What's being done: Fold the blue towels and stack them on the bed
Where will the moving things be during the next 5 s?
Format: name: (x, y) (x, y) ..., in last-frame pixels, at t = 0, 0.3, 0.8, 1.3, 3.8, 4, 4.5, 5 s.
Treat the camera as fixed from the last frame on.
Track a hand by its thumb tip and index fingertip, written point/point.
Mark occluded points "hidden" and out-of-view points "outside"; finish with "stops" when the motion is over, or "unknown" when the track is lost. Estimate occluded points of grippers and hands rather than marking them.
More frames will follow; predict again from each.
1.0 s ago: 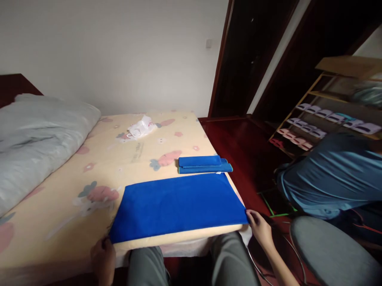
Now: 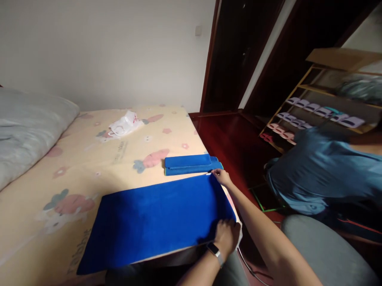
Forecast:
blue towel: (160, 218) (150, 222) (126, 235) (123, 235) (172, 226) (171, 229) (172, 226) (170, 224)
left hand: (236, 231)/(238, 230) (200, 238)/(204, 233) (84, 271)/(88, 270) (72, 279)/(80, 277) (141, 272)/(137, 266) (140, 273)/(142, 265) (138, 276)/(143, 259) (138, 272)/(142, 261)
right hand: (213, 173)/(211, 174) (196, 171)/(194, 172) (113, 193)/(111, 194) (104, 202)/(100, 204) (205, 255)/(209, 246) (208, 256)/(208, 249) (210, 261)/(204, 248) (210, 249)/(203, 241)

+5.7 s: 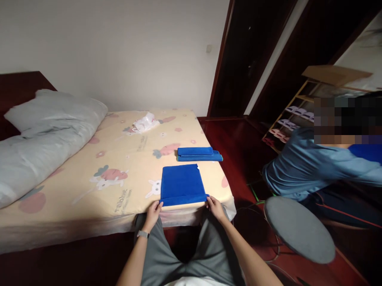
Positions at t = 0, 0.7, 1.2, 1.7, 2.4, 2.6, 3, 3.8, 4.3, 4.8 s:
left hand: (162, 202)/(162, 207) (161, 202)/(160, 200) (176, 211)/(180, 201) (167, 210)/(170, 199) (160, 206)/(166, 201) (161, 208)/(167, 203) (162, 198)/(161, 195) (172, 200)/(174, 190) (176, 204)/(177, 193) (161, 200)/(169, 192)
right hand: (207, 197)/(205, 201) (206, 194)/(205, 197) (195, 203)/(192, 195) (204, 205)/(199, 195) (207, 203)/(201, 197) (208, 204)/(202, 199) (206, 195)/(203, 193) (199, 194)/(196, 186) (196, 200)/(193, 190) (205, 197)/(198, 190)

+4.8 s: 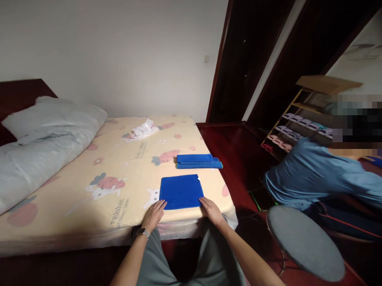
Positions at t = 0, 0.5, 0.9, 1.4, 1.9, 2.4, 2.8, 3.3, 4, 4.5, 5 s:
blue towel: (181, 191) (181, 201) (181, 195) (181, 195) (181, 195) (181, 194) (181, 197) (181, 197) (181, 195) (182, 188) (180, 185)
left hand: (160, 210)/(168, 202) (159, 220)/(164, 212) (160, 207)/(159, 205) (160, 205)/(161, 200) (175, 213)/(177, 201) (161, 209)/(168, 200) (160, 208)/(163, 202) (161, 198)/(160, 193) (168, 206)/(172, 196) (162, 190)/(162, 188) (164, 186)/(163, 188)
right hand: (205, 207)/(198, 199) (209, 216)/(202, 208) (206, 203)/(204, 201) (205, 200)/(203, 193) (195, 210)/(192, 198) (204, 205)/(197, 196) (205, 204)/(201, 197) (203, 194)/(202, 193) (197, 203)/(192, 193) (200, 189)/(200, 189) (196, 181)/(200, 186)

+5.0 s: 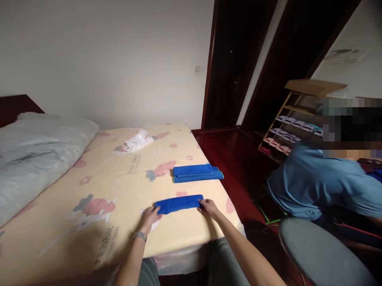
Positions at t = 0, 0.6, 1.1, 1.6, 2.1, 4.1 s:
blue towel: (179, 203) (193, 181) (195, 179) (188, 181) hidden hidden
stack of folded blue towels: (196, 173) (196, 173) (196, 173) (198, 174) (199, 177) (324, 253)
left hand: (161, 206)/(160, 209) (176, 179)/(175, 183) unknown
right hand: (196, 198)/(202, 203) (213, 175)/(214, 178) (216, 175)/(219, 177) (193, 188)/(185, 168) (190, 181)/(184, 167) (304, 216)/(333, 221)

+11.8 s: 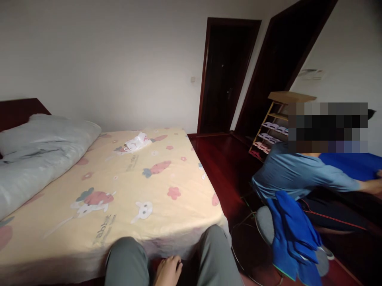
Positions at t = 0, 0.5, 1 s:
left hand: (178, 264)/(181, 265) (186, 247)/(189, 239) (184, 217)/(179, 206)

